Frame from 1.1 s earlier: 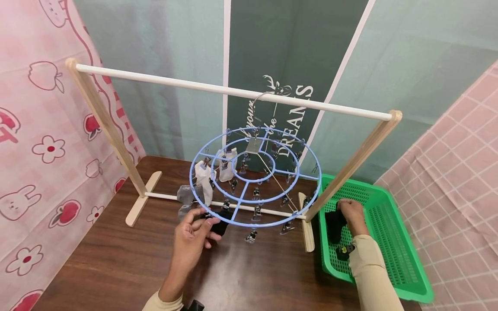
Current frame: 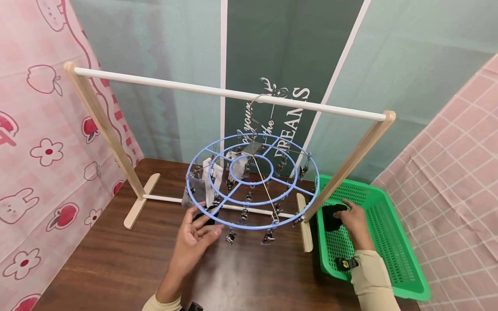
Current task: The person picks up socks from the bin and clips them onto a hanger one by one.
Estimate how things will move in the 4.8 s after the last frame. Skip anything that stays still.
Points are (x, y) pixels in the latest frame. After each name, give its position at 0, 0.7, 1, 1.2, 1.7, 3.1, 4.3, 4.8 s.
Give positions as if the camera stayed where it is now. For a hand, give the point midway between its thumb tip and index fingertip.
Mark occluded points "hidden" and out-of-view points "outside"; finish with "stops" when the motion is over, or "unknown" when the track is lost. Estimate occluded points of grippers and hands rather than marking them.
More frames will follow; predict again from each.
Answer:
black sock: (333, 217) (334, 215) (336, 216) (337, 215) (339, 209) (318, 238) (279, 272) (262, 268)
left hand: (216, 220) (236, 225) (236, 225) (235, 223) (233, 229) (219, 218) (227, 221) (226, 222)
right hand: (348, 208) (346, 198) (346, 194) (349, 193) (354, 191) (325, 230) (279, 256) (268, 256)

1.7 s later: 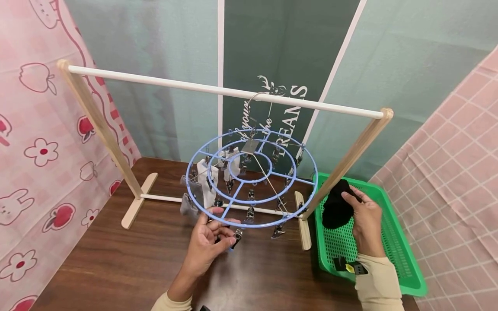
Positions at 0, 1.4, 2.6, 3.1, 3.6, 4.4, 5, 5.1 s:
black sock: (337, 206) (317, 236) (278, 270) (261, 266) (251, 260) (251, 262) stops
left hand: (232, 228) (218, 217) (226, 220) (225, 221) (226, 224) (229, 227) (232, 227) (233, 227)
right hand: (352, 189) (324, 228) (278, 254) (267, 254) (261, 255) stops

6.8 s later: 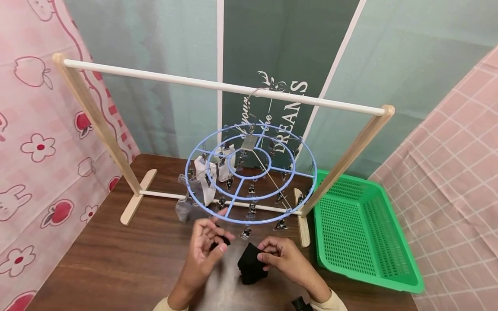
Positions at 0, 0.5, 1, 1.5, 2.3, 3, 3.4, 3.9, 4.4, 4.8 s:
left hand: (223, 236) (250, 235) (249, 238) (250, 237) (250, 242) (242, 237) stops
right hand: (262, 258) (262, 260) (264, 260) (265, 258) (264, 258) (260, 257) (258, 255) (252, 253) (251, 248) (249, 244)

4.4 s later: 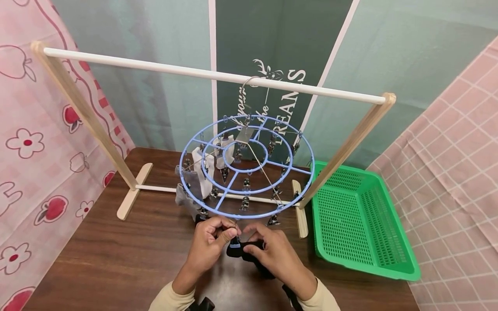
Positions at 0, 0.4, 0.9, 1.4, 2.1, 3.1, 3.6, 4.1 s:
black sock: (251, 253) (249, 253) (247, 255) (246, 255) (245, 255) (251, 240) stops
left hand: (241, 233) (241, 236) (241, 236) (241, 236) (240, 237) (213, 234) (190, 223) unknown
right hand: (248, 243) (246, 239) (244, 239) (242, 239) (243, 239) (271, 236) (295, 225) unknown

